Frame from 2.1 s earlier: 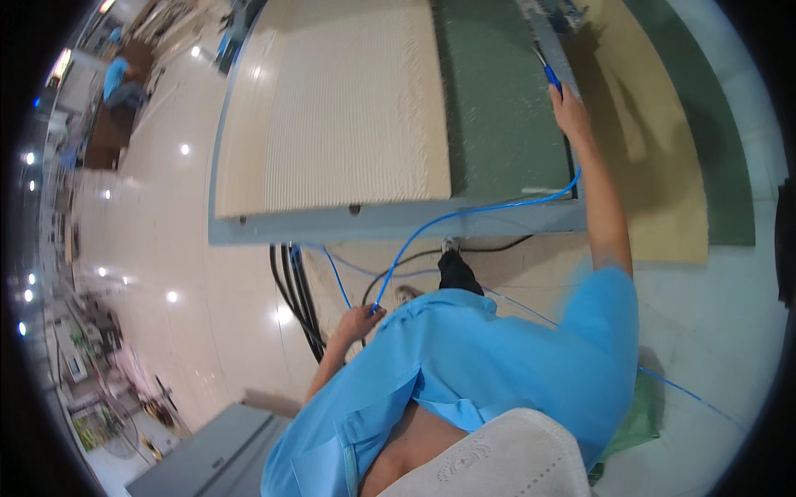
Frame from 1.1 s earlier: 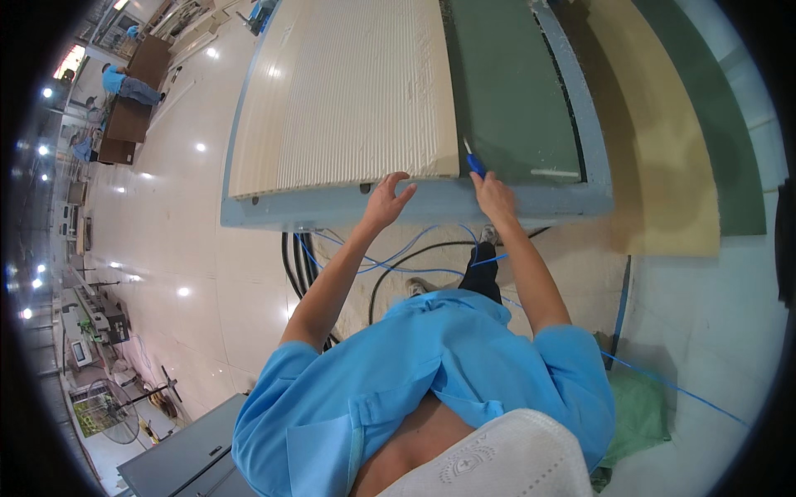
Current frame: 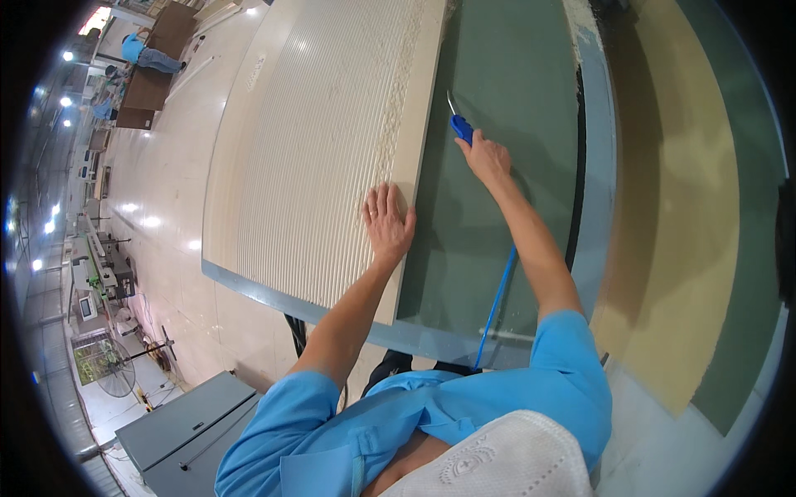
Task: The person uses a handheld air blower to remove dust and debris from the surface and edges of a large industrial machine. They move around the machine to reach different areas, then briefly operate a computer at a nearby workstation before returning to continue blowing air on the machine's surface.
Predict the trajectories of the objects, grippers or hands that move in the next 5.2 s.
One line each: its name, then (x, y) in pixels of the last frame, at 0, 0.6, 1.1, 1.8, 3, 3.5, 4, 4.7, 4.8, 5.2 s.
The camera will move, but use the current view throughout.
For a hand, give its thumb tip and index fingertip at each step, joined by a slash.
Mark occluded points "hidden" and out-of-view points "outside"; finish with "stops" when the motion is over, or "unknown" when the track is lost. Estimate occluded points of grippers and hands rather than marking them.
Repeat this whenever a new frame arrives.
blue air blow gun: (461, 128) (485, 44) (573, 162) (585, 68) (474, 21) (462, 150) (405, 328) (402, 381) (384, 372) (395, 341)
blue air hose: (496, 304) (480, 262) (442, 247) (496, 214) (434, 200) (479, 300) (441, 416) (422, 442) (412, 440) (394, 405)
left hand: (411, 209)/(391, 185) (409, 215)/(389, 190) (407, 210)/(388, 186) (408, 210)/(388, 186) (414, 209)/(393, 185) (412, 202)/(396, 180) (356, 304)/(348, 284) (349, 402)/(343, 398) (352, 400)/(352, 396) (342, 400)/(347, 397)
right hand: (459, 139)/(479, 140) (479, 47)/(495, 58) (575, 162)/(552, 172) (597, 71)/(571, 65) (477, 17)/(467, 39) (471, 144)/(467, 174) (409, 334)/(418, 347) (407, 391)/(409, 395) (389, 383)/(394, 385) (394, 345)/(394, 350)

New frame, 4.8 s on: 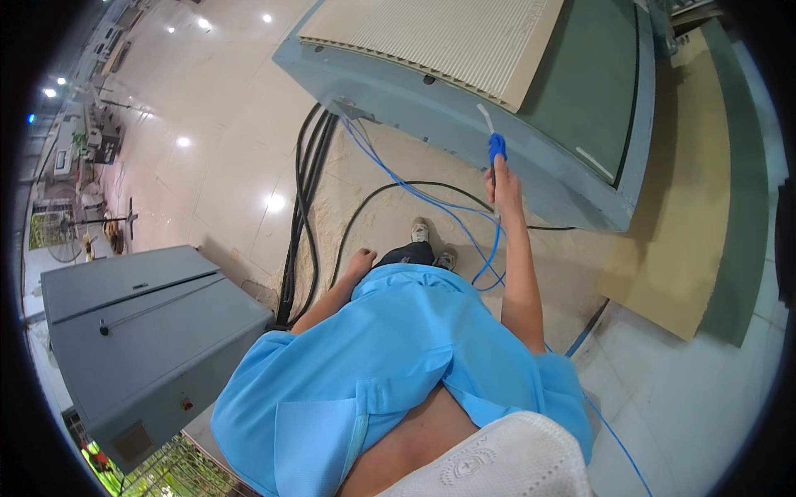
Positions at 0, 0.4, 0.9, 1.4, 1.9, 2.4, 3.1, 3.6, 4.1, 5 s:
blue air blow gun: (496, 149) (506, 130) (499, 117) (398, 65) (359, 52) (422, 133) (378, 207) (429, 302) (457, 230) (510, 132)
blue air hose: (488, 265) (461, 230) (433, 203) (390, 170) (357, 145) (346, 194) (311, 222) (321, 264) (351, 289) (406, 212)
left hand: (376, 252)/(371, 253) (364, 248)/(369, 249) (282, 237)/(287, 242) (288, 222)/(293, 227) (248, 203)/(255, 206) (266, 189)/(270, 193) (278, 215)/(292, 202) (278, 215)/(282, 209) (283, 258)/(281, 259) (320, 218)/(316, 227)
right hand: (502, 157)/(490, 179) (508, 129)/(493, 150) (503, 116)/(485, 133) (395, 66)/(396, 89) (353, 59)/(371, 70) (411, 137)/(400, 149) (385, 214)/(362, 203) (433, 314)/(412, 292) (444, 238)/(438, 252) (500, 134)/(500, 153)

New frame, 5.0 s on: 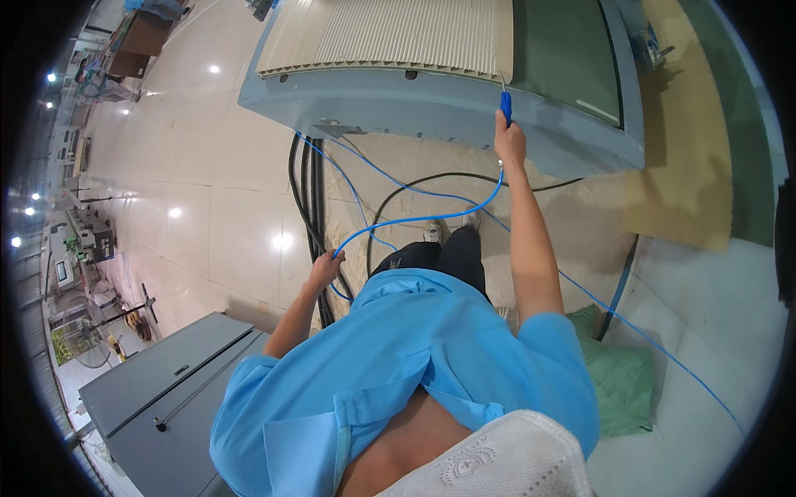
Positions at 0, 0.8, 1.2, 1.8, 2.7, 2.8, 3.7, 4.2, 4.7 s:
blue air blow gun: (506, 106) (501, 8) outside (516, 22) outside outside outside (542, 17) (553, 3)
blue air hose: (429, 217) (449, 108) (480, 72) (523, 106) (489, 54) (488, 54) (553, 67) (575, 87) (501, 65)
left hand: (342, 251)/(341, 260) (387, 181)/(384, 194) (424, 140)/(420, 152) (449, 56)/(439, 47) (464, 24)/(459, 11) stops
right hand: (498, 111)/(502, 129) (494, 8)/(496, 30) outside/(501, 6) (523, 23)/(532, 42) outside outside outside/(535, 16) (547, 18)/(553, 37) (562, 4)/(542, 6)

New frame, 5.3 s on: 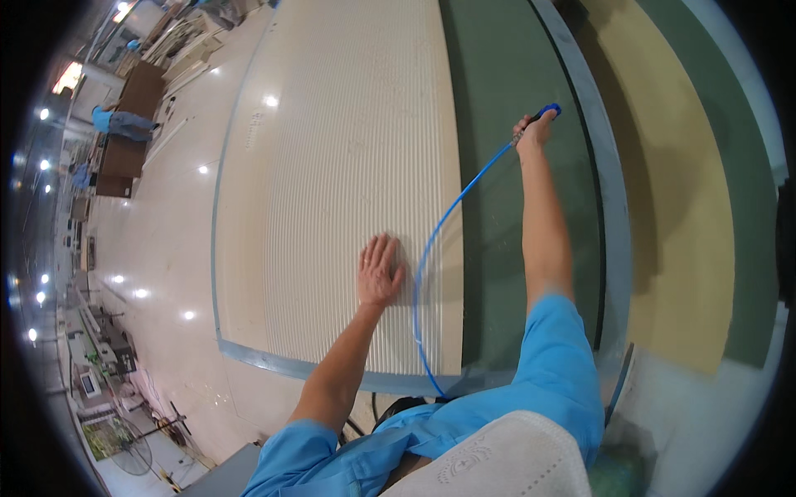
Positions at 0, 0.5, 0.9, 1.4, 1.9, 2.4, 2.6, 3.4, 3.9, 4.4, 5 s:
blue air blow gun: (547, 113) (527, 387) (600, 414) (657, 401) (666, 349) (681, 287) (671, 258) (675, 256) (679, 212) (680, 253) (685, 323)
blue air hose: (425, 255) (497, 456) (526, 456) (555, 459) (600, 381) (600, 365) (631, 366) (613, 327) (654, 326) (647, 352) (636, 394)
left hand: (400, 265)/(393, 240) (440, 318)/(441, 299) (489, 461)/(482, 455) (426, 466)/(415, 468) (536, 422)/(525, 433) (548, 451)/(542, 459) (569, 464)/(563, 471) (621, 402)/(616, 408) (621, 408)/(618, 412) (611, 420)/(607, 423) (597, 440)/(595, 442)
right hand: (556, 111)/(527, 120) (536, 389)/(514, 402) (608, 417)/(581, 420) (661, 402)/(641, 410) (670, 352)/(652, 354) (684, 274)/(672, 288) (671, 249)/(663, 265) (677, 248)/(669, 261) (684, 227)/(676, 224) (680, 268)/(677, 264) (682, 342)/(679, 329)

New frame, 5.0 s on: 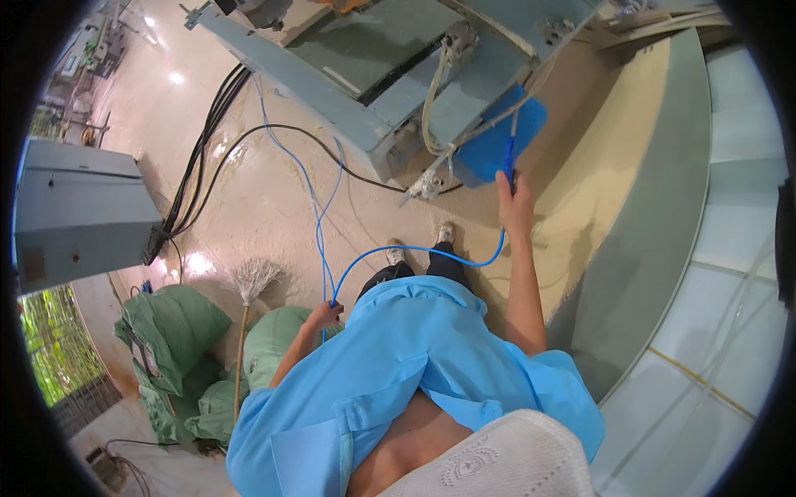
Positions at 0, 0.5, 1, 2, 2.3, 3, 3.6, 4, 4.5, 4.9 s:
blue air blow gun: (510, 159) (555, 153) (529, 107) outside outside (350, 111) (407, 74) (434, 5) (548, 44) (548, 29)
blue air hose: (410, 247) (394, 216) (365, 198) (291, 75) (306, 102) (332, 223) (378, 197) (383, 115) (479, 84) (504, 57)
left hand: (344, 308)/(341, 313) (355, 316)/(357, 322) (331, 288)/(332, 295) (317, 256)/(323, 261) (321, 266)/(326, 273) (304, 272)/(307, 281) (318, 258)/(318, 263) (316, 193)/(317, 202) (399, 87)/(394, 91) (455, 37)/(452, 38)
right hand: (495, 177)/(502, 177) (553, 169)/(533, 153) (543, 127)/(515, 114) outside outside (352, 126)/(368, 125) (410, 84)/(421, 84) (433, 16)/(444, 21) (540, 47)/(546, 57) (546, 32)/(553, 39)

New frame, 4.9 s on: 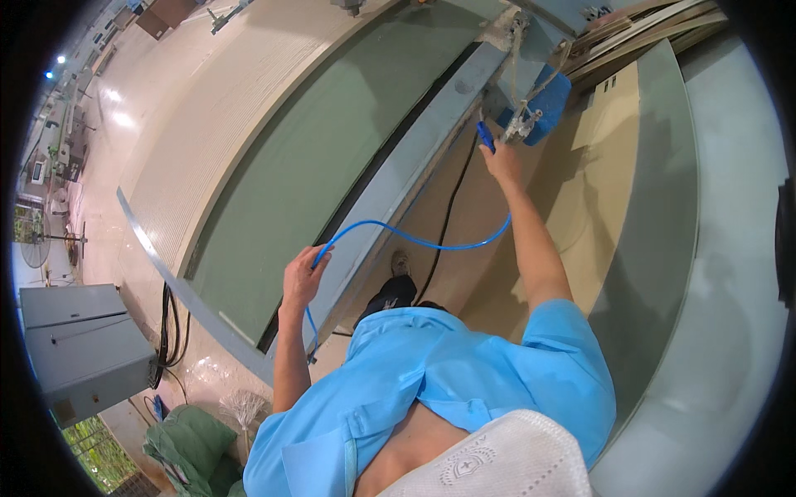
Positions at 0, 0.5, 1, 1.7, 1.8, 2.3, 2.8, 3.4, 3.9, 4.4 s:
blue air blow gun: (485, 135) (493, 90) (484, 85) (489, 53) (499, 50) (494, 26) (501, 24) (445, 75) (417, 74) (439, 24)
blue air hose: (410, 239) (453, 197) (472, 170) (467, 132) (462, 120) (490, 86) (494, 81) (480, 113) (470, 119) (447, 93)
left hand: (329, 256)/(330, 248) (387, 230)/(385, 226) (407, 208)/(404, 207) (430, 166)/(429, 168) (425, 162)/(423, 165) (473, 114)/(467, 122) (477, 112)/(469, 119) (452, 130)/(446, 141) (448, 138)/(443, 149) (439, 130)/(434, 140)
right hand: (481, 145)/(493, 148) (500, 96)/(503, 96) (487, 95)/(495, 92) (489, 61)/(498, 60) (495, 58)/(502, 58) (493, 33)/(501, 34) (498, 29)/(504, 32) (458, 78)/(458, 65) (428, 81)/(426, 68) (438, 32)/(446, 30)

